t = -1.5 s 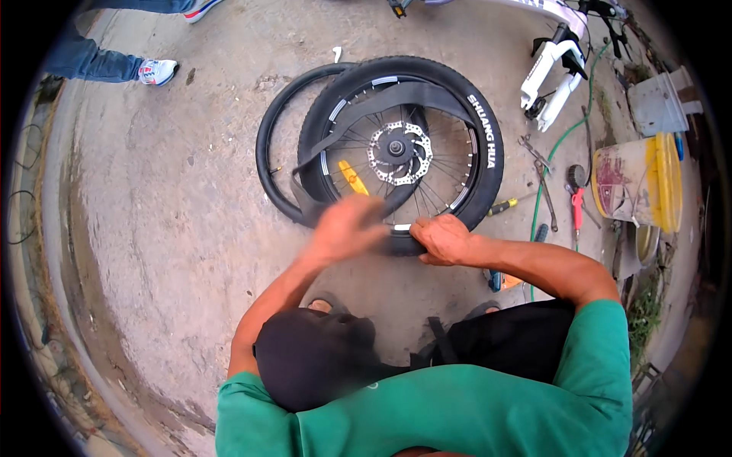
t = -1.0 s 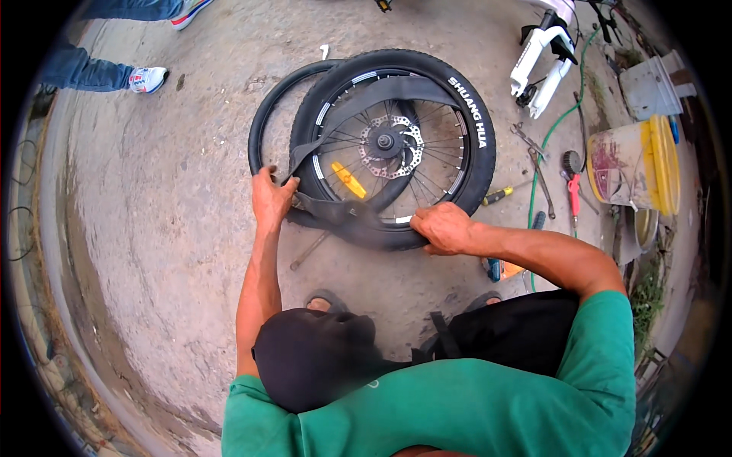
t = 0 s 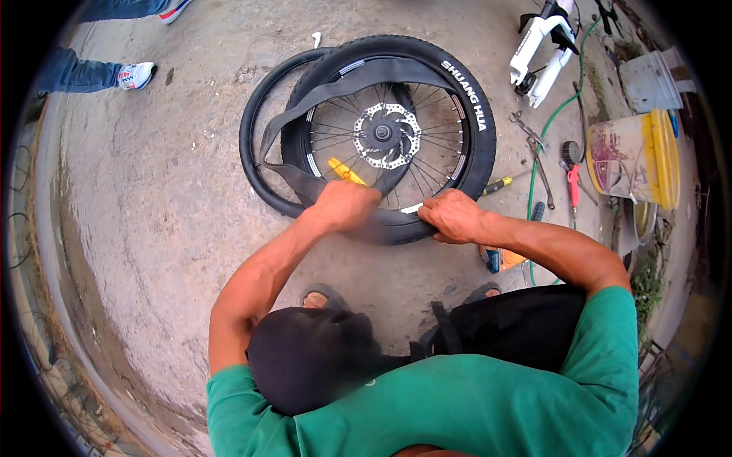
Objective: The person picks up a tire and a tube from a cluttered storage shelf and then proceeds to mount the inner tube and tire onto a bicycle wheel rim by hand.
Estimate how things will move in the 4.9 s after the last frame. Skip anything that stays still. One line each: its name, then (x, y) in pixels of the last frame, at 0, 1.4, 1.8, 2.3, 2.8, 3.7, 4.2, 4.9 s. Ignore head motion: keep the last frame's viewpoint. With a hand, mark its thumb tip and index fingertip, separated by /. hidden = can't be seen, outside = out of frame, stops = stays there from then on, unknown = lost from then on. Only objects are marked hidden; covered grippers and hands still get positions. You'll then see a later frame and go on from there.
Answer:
flat gray inner tube: (292, 117) (295, 114) (297, 114) (297, 120) (295, 126) (312, 115) (311, 128) (314, 138)
left hand: (367, 209)/(368, 205) (387, 246)/(386, 215) (366, 242)/(371, 219) (382, 243)/(381, 219) (340, 215)/(339, 198) (345, 240)/(340, 223) (365, 244)/(372, 200) (390, 244)/(390, 217)
right hand: (438, 236)/(431, 218) (414, 242)/(407, 218) (419, 238)/(415, 216) (407, 244)/(403, 220) (424, 239)/(420, 218) (438, 232)/(431, 210) (418, 241)/(416, 219) (408, 244)/(407, 221)

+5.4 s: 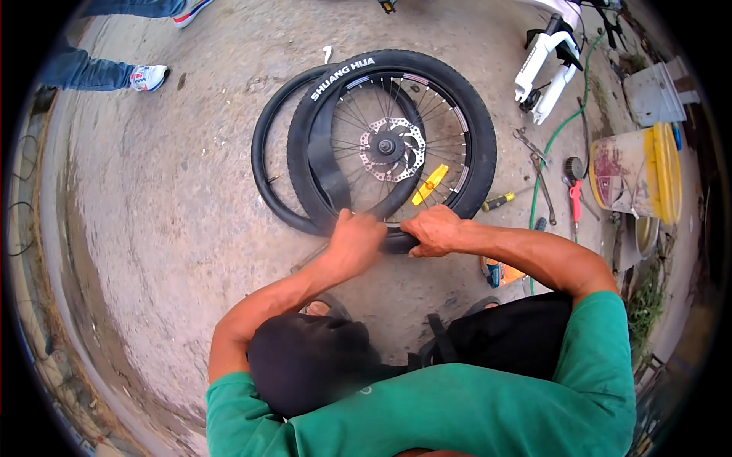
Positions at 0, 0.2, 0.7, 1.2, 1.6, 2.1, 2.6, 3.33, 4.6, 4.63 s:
flat gray inner tube: (321, 154) (321, 156) (323, 163) (326, 172) (326, 174) (327, 176) (331, 181) (339, 193) hidden hidden
left hand: (375, 254)/(378, 226) (381, 258)/(382, 239) (368, 253)/(376, 223) (380, 258)/(388, 220) (373, 250)/(375, 230) (379, 255)/(383, 233) (366, 255)/(379, 230) (353, 249)/(377, 208) (368, 253)/(373, 238) (369, 253)/(374, 238)
right hand: (412, 254)/(415, 234) (405, 256)/(407, 235) (410, 257)/(411, 235) (409, 256)/(410, 234) (414, 254)/(409, 233) (412, 253)/(406, 230) (428, 253)/(420, 235) (438, 251)/(433, 232) (433, 255)/(429, 238) (433, 255)/(429, 238)

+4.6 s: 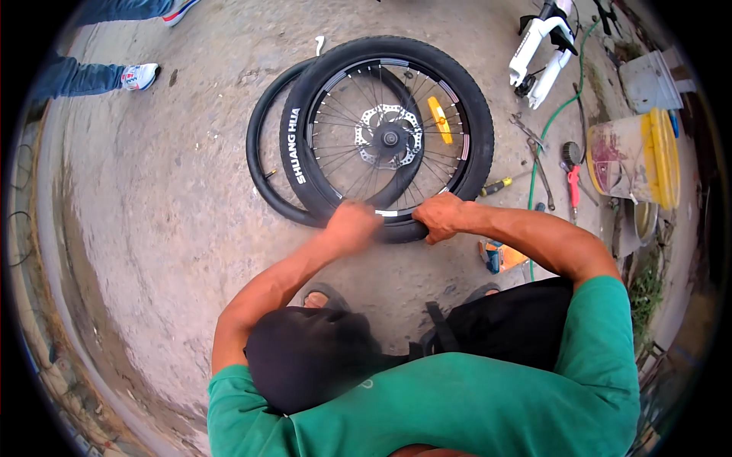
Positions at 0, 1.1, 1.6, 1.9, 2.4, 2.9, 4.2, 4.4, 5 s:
left hand: (367, 241)/(371, 227) (386, 249)/(391, 223) (355, 239)/(356, 220) (355, 240)/(356, 221) (307, 184)/(287, 182) (322, 177)/(322, 172) (321, 171)/(315, 166) (322, 171)/(314, 167) (318, 165)/(314, 164)
right hand: (432, 242)/(428, 225) (409, 244)/(409, 226) (412, 243)/(416, 226) (413, 240)/(413, 224) (402, 241)/(403, 219) (360, 193)/(365, 174) (338, 149)/(339, 146) (336, 149)/(338, 146) (333, 155)/(343, 150)

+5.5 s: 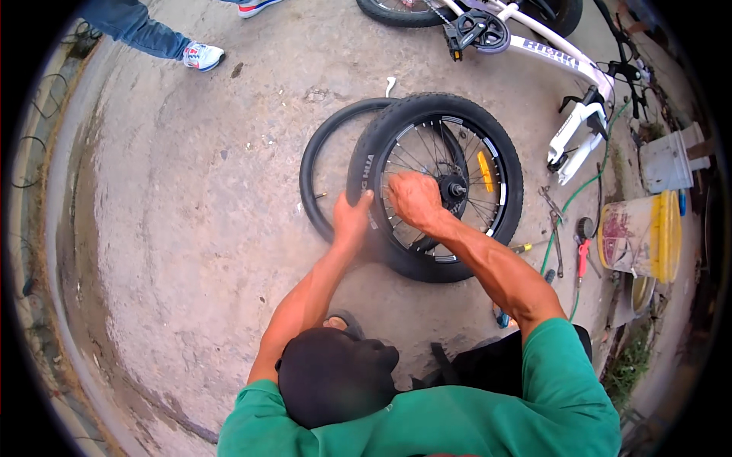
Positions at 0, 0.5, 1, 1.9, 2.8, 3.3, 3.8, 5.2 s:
bicycle wheel with black tire: (437, 185) (436, 184) (440, 187) (437, 188) (446, 116) (457, 143) (448, 139) (452, 94)
left hand: (369, 193)/(365, 192) (367, 190)/(363, 189) (371, 196)/(366, 191) (378, 160)/(367, 146) (383, 80)/(360, 46) (428, 117)/(425, 76) (424, 116)/(418, 71) (366, 92)/(351, 61)
right hand: (390, 191)/(396, 190) (387, 193)/(395, 190) (468, 232)/(470, 227) (499, 174)/(504, 170) (530, 144)/(526, 135) (514, 123)/(523, 64) (504, 102)/(502, 71) (509, 98)/(516, 68)

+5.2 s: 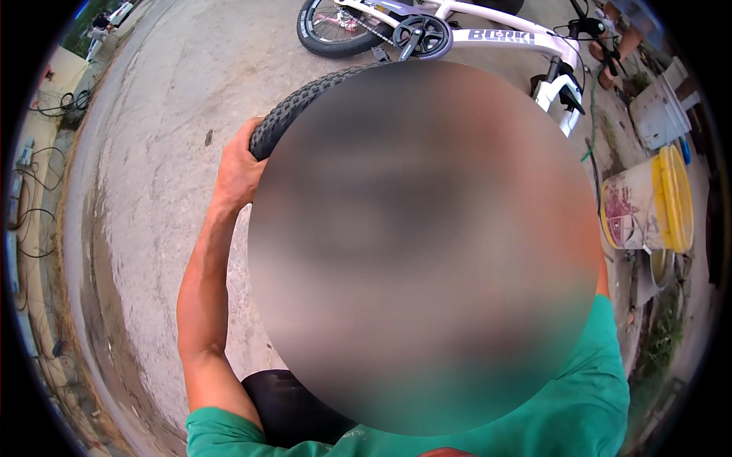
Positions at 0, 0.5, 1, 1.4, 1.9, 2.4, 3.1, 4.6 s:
bicycle wheel with black tire: (372, 131) (369, 135) (365, 164) (352, 163) (353, 183) (360, 172) (362, 170) (342, 195)
left hand: (289, 157)/(272, 129) (275, 168)/(260, 141) (277, 187)/(271, 168) (244, 172)/(237, 140) (291, 168)/(281, 131) (300, 152)/(289, 111) (281, 173)/(269, 144) (320, 158)/(319, 121)
right hand: (435, 114)/(438, 75) (440, 127)/(450, 92) (439, 131)/(455, 93) (458, 147)/(471, 118) (410, 150)/(404, 99) (391, 133)/(391, 92) (404, 126)/(407, 92) (395, 161)/(405, 123)

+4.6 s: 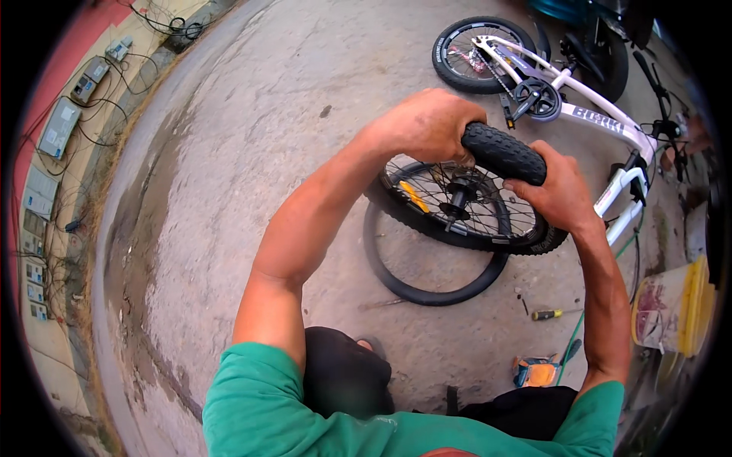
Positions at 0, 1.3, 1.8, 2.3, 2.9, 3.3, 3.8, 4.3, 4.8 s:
bicycle wheel with black tire: (467, 192) (475, 181) (483, 181) (489, 195) (493, 185) (498, 187) (487, 187) (464, 210) (466, 202)
left hand: (465, 158)/(471, 132) (420, 147)/(416, 124) (406, 156)/(405, 138) (476, 169)/(477, 141) (432, 156)/(425, 127) (422, 174)/(423, 148) (433, 150)/(429, 120) (461, 182)/(468, 147) (431, 166)/(433, 132)
right hand: (513, 183)/(526, 160) (543, 181)/(553, 162) (558, 186)/(567, 169) (523, 182)/(528, 146) (526, 160)/(537, 140) (541, 166)/(549, 140) (565, 204)/(572, 177) (513, 209)/(519, 184) (520, 202)/(531, 179)

